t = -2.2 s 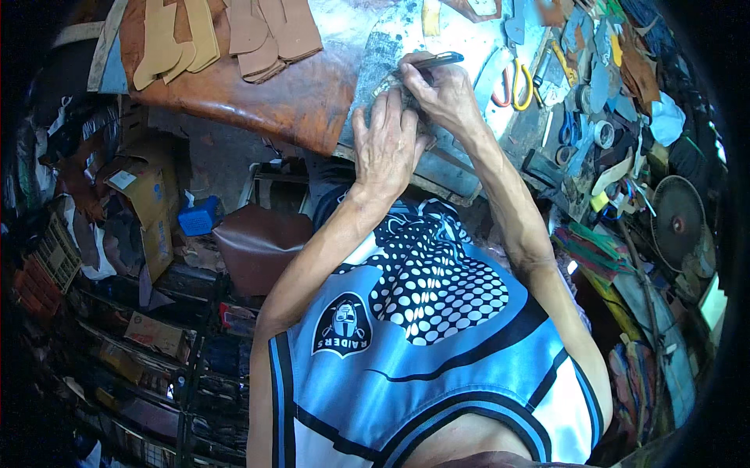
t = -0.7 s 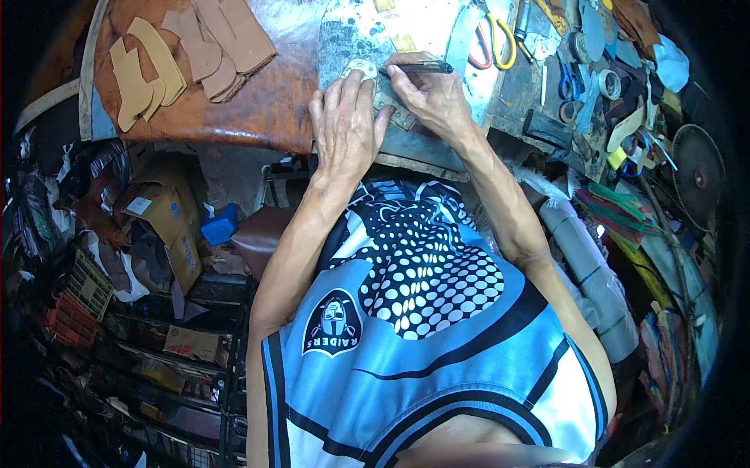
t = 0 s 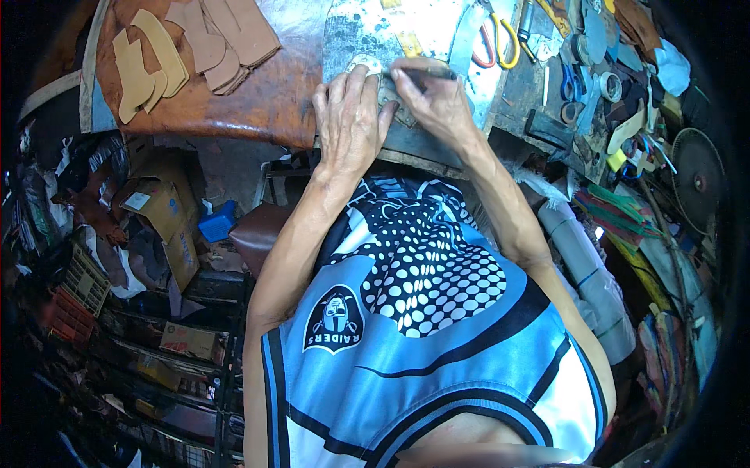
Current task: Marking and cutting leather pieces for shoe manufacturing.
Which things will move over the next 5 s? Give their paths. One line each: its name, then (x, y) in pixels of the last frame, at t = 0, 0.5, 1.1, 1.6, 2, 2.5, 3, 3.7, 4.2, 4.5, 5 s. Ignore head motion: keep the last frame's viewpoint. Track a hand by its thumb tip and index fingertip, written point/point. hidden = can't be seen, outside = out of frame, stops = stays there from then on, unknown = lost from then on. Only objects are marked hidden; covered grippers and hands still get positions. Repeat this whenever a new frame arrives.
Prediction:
black marking pen: (422, 73) (426, 74) (426, 78) (446, 70) (478, 97) (424, 150) (421, 67) (384, 37) (399, 34) (408, 35) (421, 51)
small whitish pattern template: (383, 91) (383, 91) (383, 91) (383, 91) (383, 91) (374, 99) (356, 74) (364, 78) stops
left hand: (385, 107)/(375, 77) (387, 108)/(374, 77) (387, 107)/(375, 77) (390, 109)/(375, 78) (387, 109)/(376, 88) (377, 110)/(364, 92) (379, 106)/(370, 94) (390, 109)/(378, 89) (394, 107)/(384, 95) stops
right hand: (396, 76)/(395, 69) (398, 75)/(397, 66) (397, 84)/(398, 77) (414, 74)/(409, 72) (456, 90)/(452, 77) (416, 146)/(408, 123) (392, 68)/(388, 57) (357, 53)/(360, 51) (369, 45)/(372, 43) (379, 47)/(378, 44) (392, 56)/(391, 52)

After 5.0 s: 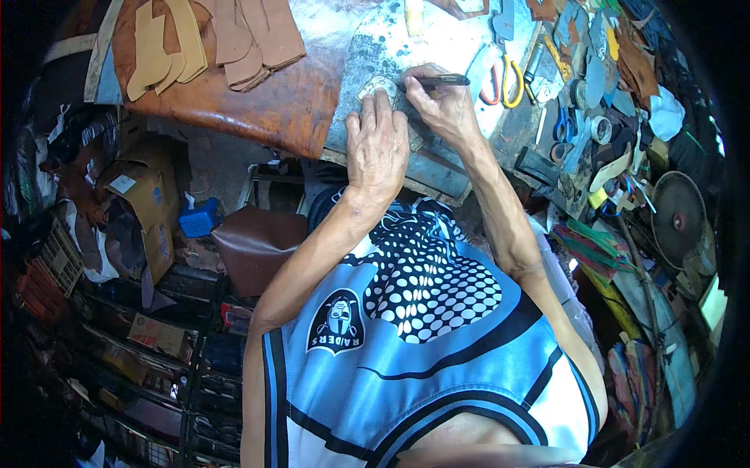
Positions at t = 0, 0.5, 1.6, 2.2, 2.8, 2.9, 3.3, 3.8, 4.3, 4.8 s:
black marking pen: (436, 81) (479, 98) (392, 101) (376, 133) (415, 145) (418, 148) (430, 141) (459, 105) (525, 99) hidden
small whitish pattern template: (390, 95) (390, 95) (385, 107) (382, 120) (416, 140) (421, 138) (435, 137) (463, 110) (508, 117) (508, 117)
worn pattern piece with blue lettering: hidden hidden hidden hidden hidden hidden (367, 85) (367, 62) (309, 42) (353, 43)
left hand: (397, 129)/(391, 118) (382, 125)/(376, 110) (359, 90)/(361, 57) (343, 110)/(360, 75) (354, 111)/(341, 85) (352, 94)/(356, 84) (352, 81)/(373, 64) (340, 71)/(343, 36) (301, 32)/(303, 15) (335, 19)/(367, 18)
right hand: (408, 81)/(407, 77) (439, 101)/(437, 96) (388, 121)/(399, 104) (378, 141)/(383, 121) (415, 151)/(417, 139) (418, 148)/(421, 137) (422, 139)/(430, 113) (447, 109)/(454, 94) (508, 103)/(518, 96) (479, 78)/(495, 72)

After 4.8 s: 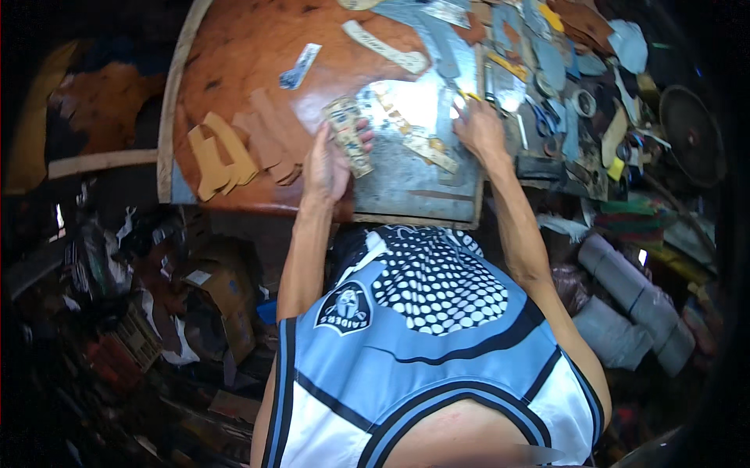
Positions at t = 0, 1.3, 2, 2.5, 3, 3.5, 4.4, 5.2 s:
worn pattern piece with blue lettering: (348, 136) (376, 112) (373, 120) (369, 122) (370, 122) (376, 118) (372, 129) (379, 142)
scissors with orange and yellow handles: (459, 90) (444, 137) (416, 155) (411, 155) (412, 158) (413, 165) (414, 175) (420, 182)
left hand: (328, 124)/(351, 113) (387, 85)/(394, 82) (398, 117)/(402, 105) (396, 116)/(401, 108) (397, 118)/(401, 111) (395, 123)/(400, 109) (393, 134)/(396, 124) (404, 148)/(408, 142)
right hand: (460, 119)/(471, 106) (429, 148)/(439, 117) (411, 161)/(409, 147) (403, 159)/(410, 151) (404, 165)/(412, 157) (403, 173)/(412, 167) (407, 183)/(413, 177) (414, 187)/(419, 187)

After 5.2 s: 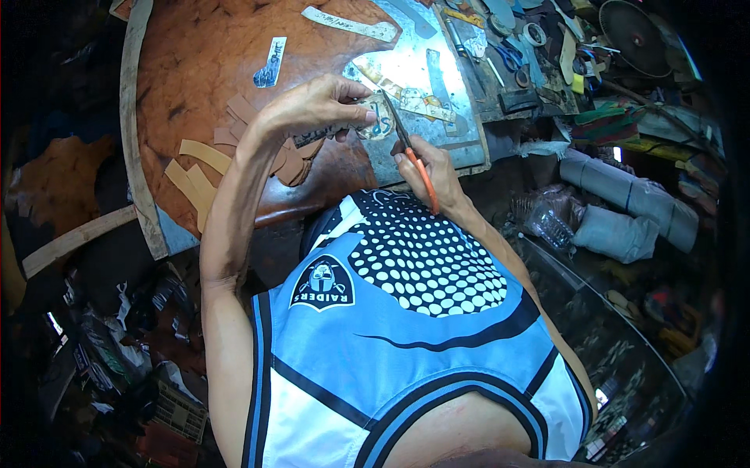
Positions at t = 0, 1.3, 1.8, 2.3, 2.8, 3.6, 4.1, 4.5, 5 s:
worn pattern piece with blue lettering: (349, 123) (363, 76) (354, 51) (343, 48) (340, 49) (345, 52) (348, 54) (358, 60) (368, 60)
scissors with orange and yellow handles: (408, 149) (425, 86) (409, 119) (400, 118) (396, 119) (398, 119) (399, 123) (401, 123) (406, 122)
left hand: (378, 120)/(378, 114) (379, 91)/(380, 84) (365, 69)/(363, 63) (360, 63)/(357, 59) (356, 63)/(352, 58) (358, 66)/(354, 61) (364, 69)/(357, 64) (370, 75)/(371, 70) (379, 78)/(381, 71)
right hand: (397, 158)/(402, 158) (403, 93)/(404, 77) (396, 129)/(390, 122) (385, 131)/(384, 122) (381, 130)/(380, 119) (383, 129)/(384, 122) (391, 136)/(389, 128) (393, 135)/(389, 127) (399, 133)/(398, 128)

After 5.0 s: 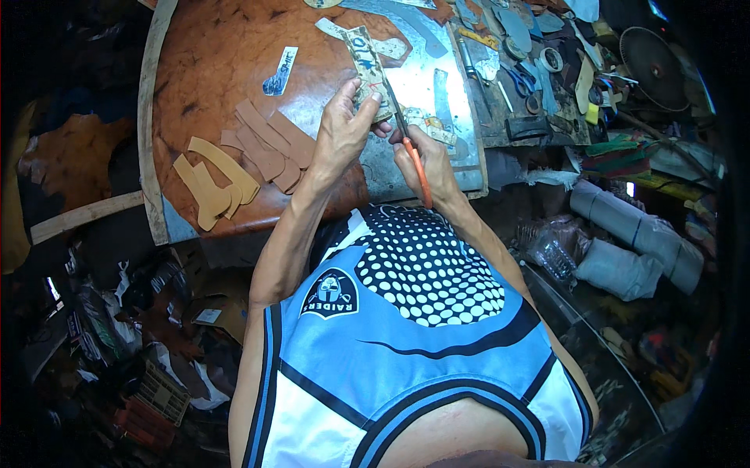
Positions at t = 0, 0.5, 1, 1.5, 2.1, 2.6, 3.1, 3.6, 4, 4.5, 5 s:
worn pattern piece with blue lettering: (370, 74) (368, 80) (375, 95) (377, 97) (388, 107) (385, 112) (385, 129) (386, 131) stops
scissors with orange and yellow handles: (405, 139) (404, 144) (404, 143) (405, 143) (411, 146) (409, 147) stops
left hand: (379, 93)/(383, 85) (371, 83)/(374, 77) (374, 94)/(379, 90) (379, 98)/(383, 92) (389, 107)/(395, 103) (381, 95)/(384, 92) (381, 105)/(384, 109) (382, 108)/(384, 113) (386, 113)/(387, 119) (380, 104)/(386, 118) (376, 97)/(383, 117)
right hand: (396, 150)/(397, 144) (400, 158)/(396, 150) (394, 155)/(393, 147) (398, 158)/(399, 153) (400, 156)/(402, 146) (401, 161)/(402, 153) (397, 164)/(395, 147) (401, 166)/(395, 154) (401, 170)/(397, 151) stops

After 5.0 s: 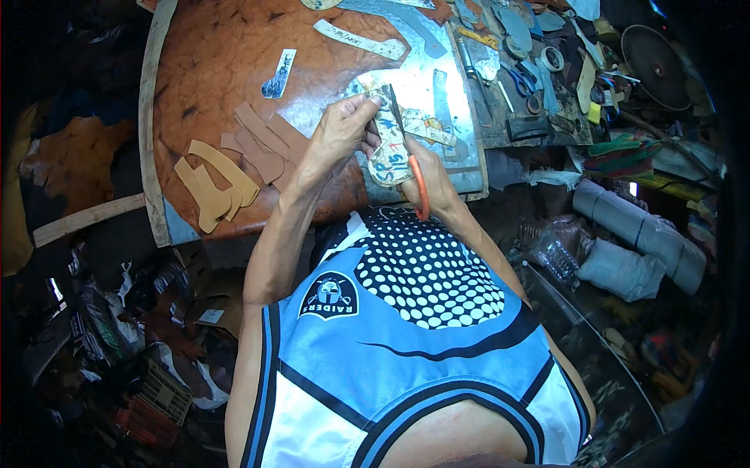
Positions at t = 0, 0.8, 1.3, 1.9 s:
worn pattern piece with blue lettering: (387, 137) (394, 141) (394, 145) (395, 155)
left hand: (378, 98)/(384, 118) (383, 104)/(382, 127) (385, 108)/(385, 129) (389, 119)/(389, 138)
right hand: (398, 171)/(393, 145) (396, 175)/(396, 146) (387, 173)/(392, 148) (397, 153)/(388, 150)

